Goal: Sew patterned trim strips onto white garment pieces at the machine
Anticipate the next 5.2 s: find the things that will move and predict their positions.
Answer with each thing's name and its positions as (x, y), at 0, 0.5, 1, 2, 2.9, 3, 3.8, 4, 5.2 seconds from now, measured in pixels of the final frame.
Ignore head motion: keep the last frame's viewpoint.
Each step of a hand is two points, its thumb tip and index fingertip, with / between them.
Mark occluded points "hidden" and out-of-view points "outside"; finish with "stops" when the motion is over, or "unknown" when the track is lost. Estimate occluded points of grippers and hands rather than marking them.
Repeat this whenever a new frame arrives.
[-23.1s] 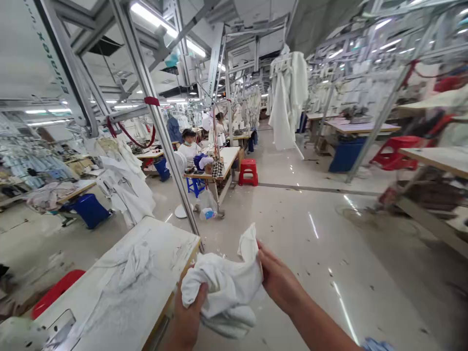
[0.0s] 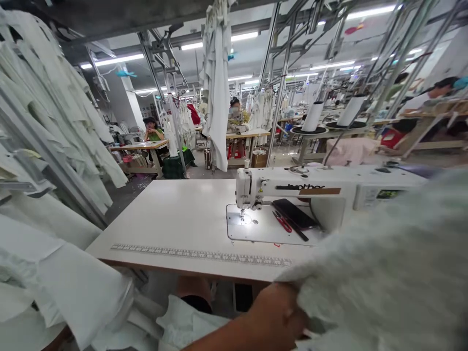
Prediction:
white garment piece with patterned trim: (366, 283) (210, 270) (228, 263) (233, 266) (231, 258) (232, 258) (235, 258) (234, 258) (237, 248)
left hand: (296, 313)/(301, 307) (190, 201)/(187, 201) (228, 222)/(224, 225) (240, 241)/(243, 244) (237, 232)/(238, 236) (237, 231)/(238, 235) (240, 224)/(241, 227) stops

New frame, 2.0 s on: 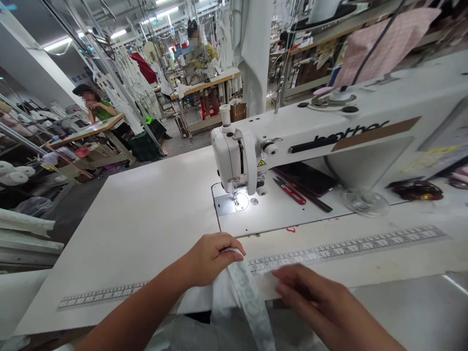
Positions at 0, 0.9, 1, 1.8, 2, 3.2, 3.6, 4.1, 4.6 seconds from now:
white garment piece with patterned trim: (238, 312) (232, 292) (234, 292) (237, 273) (237, 276) (237, 256) (237, 256) (237, 257) (238, 261)
left hand: (241, 255)/(245, 258) (232, 241)/(234, 243) (231, 239)/(234, 242) (234, 215)/(236, 220) (232, 223)/(240, 220) (231, 215)/(238, 215) (231, 215)/(239, 212) stops
right hand: (273, 287)/(272, 292) (241, 249)/(236, 234) (243, 248)/(238, 234) (244, 233)/(244, 232) (245, 239)/(239, 225) (246, 223)/(238, 218) (244, 223)/(239, 218) (242, 224)/(240, 220) (243, 232)/(242, 222)

